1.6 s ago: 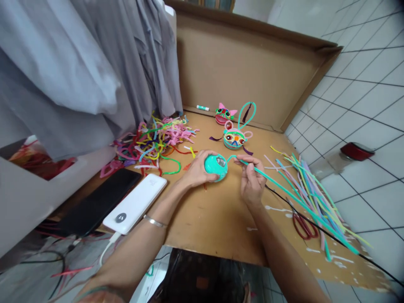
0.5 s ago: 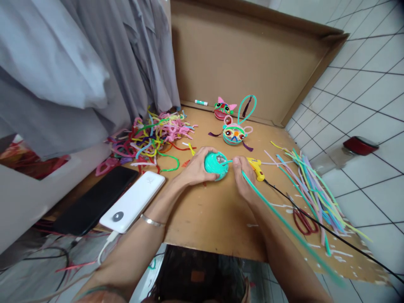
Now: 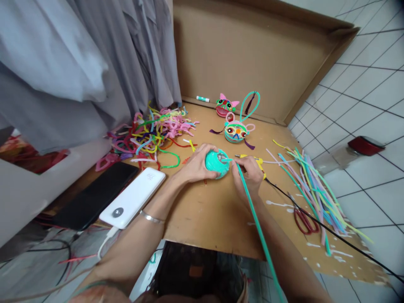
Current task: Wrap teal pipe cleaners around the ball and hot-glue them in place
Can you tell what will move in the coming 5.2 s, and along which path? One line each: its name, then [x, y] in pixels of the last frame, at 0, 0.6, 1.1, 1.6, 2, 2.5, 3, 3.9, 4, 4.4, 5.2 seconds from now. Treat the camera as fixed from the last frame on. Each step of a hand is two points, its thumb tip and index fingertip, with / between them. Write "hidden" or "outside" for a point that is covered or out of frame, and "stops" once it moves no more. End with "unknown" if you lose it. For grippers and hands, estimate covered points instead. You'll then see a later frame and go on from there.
long teal pipe cleaner: [259, 227] [234, 221] [239, 222] [241, 221] [243, 221] [244, 219] [249, 216] [292, 182] [295, 184] [299, 184] [297, 175]
left hand: [217, 175]/[218, 153] [217, 175]/[219, 155] [219, 176]/[219, 156] [219, 176]/[220, 156] [219, 176]/[221, 156] [219, 176]/[220, 156] [219, 176]/[220, 157] [219, 178]/[220, 158] [219, 178]/[221, 158] [221, 167]/[220, 160] [217, 162]/[215, 158]
right hand: [234, 162]/[231, 166] [221, 172]/[216, 171] [225, 169]/[219, 169] [226, 168]/[218, 169] [225, 168]/[218, 168] [225, 168]/[218, 168] [225, 168]/[219, 168] [224, 167]/[223, 168] [224, 168]/[222, 169] [224, 168]/[222, 170] [222, 170]/[221, 172]

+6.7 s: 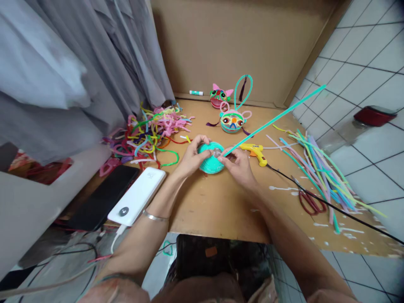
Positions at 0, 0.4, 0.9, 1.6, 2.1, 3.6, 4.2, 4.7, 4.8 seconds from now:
long teal pipe cleaner: [275, 119] [289, 120] [275, 126] [280, 123] [275, 123] [219, 130] [218, 132] [221, 131] [221, 132]
left hand: [212, 153]/[206, 145] [212, 153]/[206, 146] [211, 153]/[210, 150] [212, 153]/[211, 150] [211, 153]/[212, 150] [209, 150]/[208, 146] [207, 148]/[205, 145] stops
right hand: [217, 157]/[219, 157] [218, 156]/[219, 153] [218, 156]/[220, 152] [219, 155]/[220, 152] [219, 154]/[221, 150] [213, 154]/[209, 156] [211, 159]/[206, 153] stops

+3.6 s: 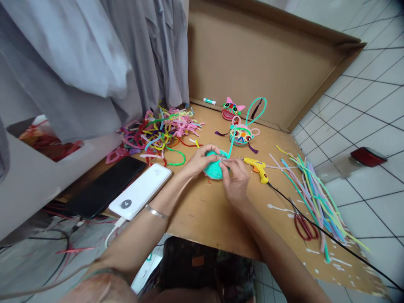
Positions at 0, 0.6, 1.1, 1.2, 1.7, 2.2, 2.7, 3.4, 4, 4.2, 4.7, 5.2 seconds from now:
long teal pipe cleaner: [232, 143] [231, 144] [234, 144] [234, 145] [236, 146] [236, 144] [239, 146] [241, 146] stops
left hand: [219, 159]/[218, 155] [217, 157]/[215, 154] [214, 157]/[217, 155] [214, 157]/[217, 155] [213, 161]/[222, 156] [214, 170]/[220, 156] [220, 174]/[222, 156] [221, 170]/[223, 153] [222, 174]/[222, 148] [221, 173]/[221, 153] [220, 170]/[220, 152] [221, 169]/[223, 153]
right hand: [223, 164]/[218, 165] [219, 168]/[215, 162] [220, 168]/[217, 161] [220, 168]/[216, 161] [225, 168]/[218, 161] [219, 168]/[213, 157] [219, 168]/[214, 156] [221, 165]/[217, 154] stops

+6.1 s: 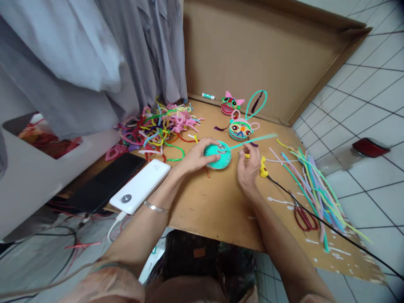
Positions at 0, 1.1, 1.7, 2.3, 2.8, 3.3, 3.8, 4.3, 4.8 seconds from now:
long teal pipe cleaner: [251, 141] [260, 189] [260, 186] [183, 95] [208, 76] [196, 83] [206, 72] [219, 68] [261, 79]
yellow hot glue gun: [263, 168] [263, 168] [263, 168] [263, 168] [253, 158] [238, 126] [235, 125] stops
left hand: [219, 157]/[219, 146] [223, 167]/[221, 145] [224, 166]/[225, 146] [220, 159]/[216, 143] [219, 153]/[212, 139] [217, 158]/[215, 141] [215, 159]/[216, 141] stops
right hand: [242, 152]/[241, 145] [252, 160]/[263, 160] [218, 145]/[215, 149] [214, 136]/[215, 134] [251, 162]/[259, 166] [243, 138]/[250, 130] [241, 138]/[244, 127] [241, 138]/[242, 130] [240, 138]/[242, 131]

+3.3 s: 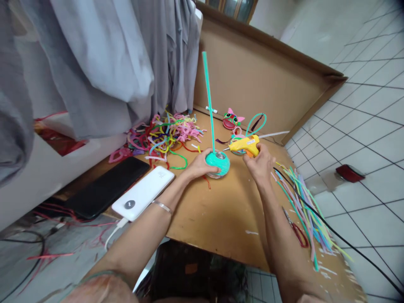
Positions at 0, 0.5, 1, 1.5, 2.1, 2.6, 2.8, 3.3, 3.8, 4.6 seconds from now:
long teal pipe cleaner: [210, 103] [219, 95] [232, 94] [265, 108] [263, 105] [263, 111] [274, 124] [268, 122] [270, 146] [274, 154]
right hand: [245, 154]/[251, 148] [244, 154]/[247, 145] [243, 155]/[245, 147] [243, 154]/[244, 148] stops

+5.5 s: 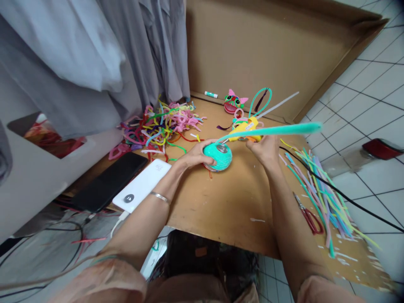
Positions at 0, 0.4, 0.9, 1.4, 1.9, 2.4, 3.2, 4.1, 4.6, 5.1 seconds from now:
long teal pipe cleaner: [270, 131] [274, 128] [277, 132] [290, 135] [284, 135] [279, 134] [276, 136] [276, 133] [270, 141] [264, 131]
yellow hot glue gun: [245, 129] [256, 161] [266, 170] stops
left hand: [216, 164]/[223, 144] [217, 164]/[222, 145] [216, 164]/[223, 144] [217, 166]/[225, 145] [217, 166]/[226, 146] [216, 165]/[226, 147] [217, 153]/[223, 147] [220, 155]/[223, 146] stops
right hand: [247, 141]/[248, 137] [256, 166]/[261, 165] [226, 145]/[228, 137] [232, 145]/[232, 148] [230, 149]/[233, 153] [226, 152]/[229, 155] [224, 154]/[227, 157] [224, 154]/[226, 157] [229, 150]/[233, 155] [225, 154]/[230, 157]

